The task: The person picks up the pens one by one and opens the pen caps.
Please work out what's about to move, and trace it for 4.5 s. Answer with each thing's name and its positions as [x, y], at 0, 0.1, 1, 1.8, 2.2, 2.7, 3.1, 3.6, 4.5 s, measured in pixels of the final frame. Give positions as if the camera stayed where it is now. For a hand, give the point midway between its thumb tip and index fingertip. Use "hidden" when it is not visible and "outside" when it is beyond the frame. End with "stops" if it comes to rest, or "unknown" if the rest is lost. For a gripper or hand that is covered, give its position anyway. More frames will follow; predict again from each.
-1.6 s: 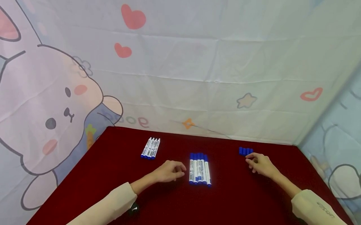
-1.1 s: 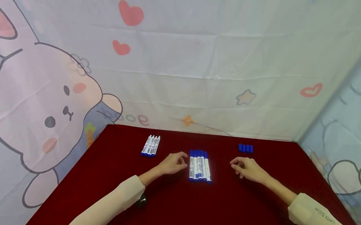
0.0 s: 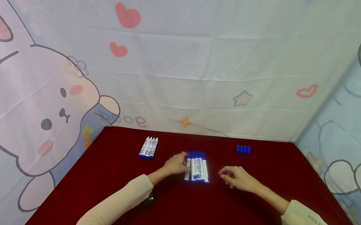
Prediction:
white marker with blue end: [188, 169] [186, 170] [174, 164] [181, 170] [186, 175] [189, 175] [192, 175] stops
blue marker cap: [189, 155] [189, 155] [182, 154] [194, 171] [200, 177] [203, 179] stops
left hand: [187, 159] [186, 159] [177, 159] [183, 168] [188, 173] [191, 173] [193, 173] stops
right hand: [216, 171] [217, 172] [217, 173] [215, 173] [210, 171] [202, 175] [199, 177] [201, 179] [202, 177]

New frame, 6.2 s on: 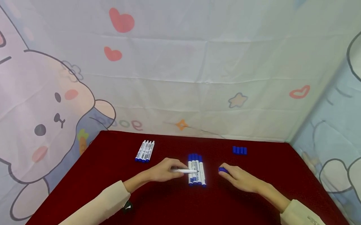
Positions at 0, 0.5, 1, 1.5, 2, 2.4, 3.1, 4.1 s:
white marker with blue end: [182, 171] [176, 172] [165, 163] [155, 156] [144, 146] [138, 143] [135, 147] [136, 154]
blue marker cap: [222, 169] [217, 175] [216, 181] [215, 183] stops
left hand: [184, 169] [180, 167] [170, 158] [160, 151] [148, 143] [142, 141] [141, 142] [145, 138]
right hand: [216, 169] [211, 172] [210, 178] [209, 180] [209, 182] stops

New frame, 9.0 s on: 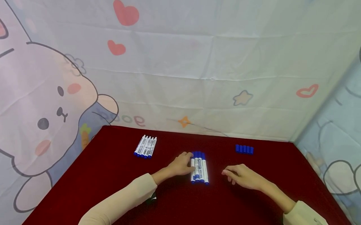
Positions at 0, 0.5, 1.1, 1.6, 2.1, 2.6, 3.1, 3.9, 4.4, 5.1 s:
white marker with blue end: [193, 169] [188, 169] [177, 167] [175, 167] [184, 171] [191, 178] [193, 180] [194, 179] [195, 177] [176, 169]
blue marker cap: [193, 154] [192, 155] [186, 155] [189, 156] [200, 166] [205, 179] [207, 181] [207, 181] [207, 177] [228, 172]
left hand: [192, 159] [189, 160] [181, 159] [181, 160] [189, 169] [193, 178] [195, 179] [197, 179] [198, 175] [180, 168]
right hand: [219, 170] [220, 172] [218, 173] [217, 174] [214, 173] [206, 175] [201, 180] [200, 179] [201, 175] [223, 172]

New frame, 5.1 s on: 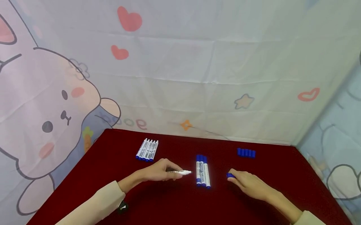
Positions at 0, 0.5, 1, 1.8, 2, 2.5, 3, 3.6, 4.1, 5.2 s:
white marker with blue end: [178, 172] [176, 170] [170, 164] [155, 156] [149, 152] [134, 145] [135, 146] [139, 148] stops
blue marker cap: [230, 176] [230, 178] [228, 180] [227, 182] [227, 182] [226, 184] [227, 184] [225, 187] [226, 188] [233, 180]
left hand: [181, 171] [179, 165] [174, 156] [160, 146] [155, 143] [140, 138] [139, 139] [143, 141] [142, 142] [170, 152]
right hand: [225, 175] [224, 176] [222, 179] [220, 180] [220, 180] [220, 181] [221, 181] [219, 185] [219, 185] [227, 177]

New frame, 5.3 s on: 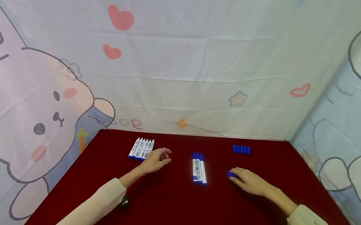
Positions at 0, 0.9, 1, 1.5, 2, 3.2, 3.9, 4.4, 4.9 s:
blue marker cap: [231, 174] [253, 147] [254, 146] [255, 147] [252, 149] hidden [252, 151] stops
white marker with blue cap: [195, 168] [195, 168] [195, 168] [195, 168] [195, 168] [194, 168] [187, 167] [182, 165] [187, 170]
left hand: [170, 153] [186, 165] [187, 166] [190, 167] [190, 166] [193, 162] [186, 162] [182, 162] [185, 167]
right hand: [225, 172] [246, 148] [247, 147] [250, 146] [248, 147] [236, 149] [224, 157] [222, 161] [216, 164]

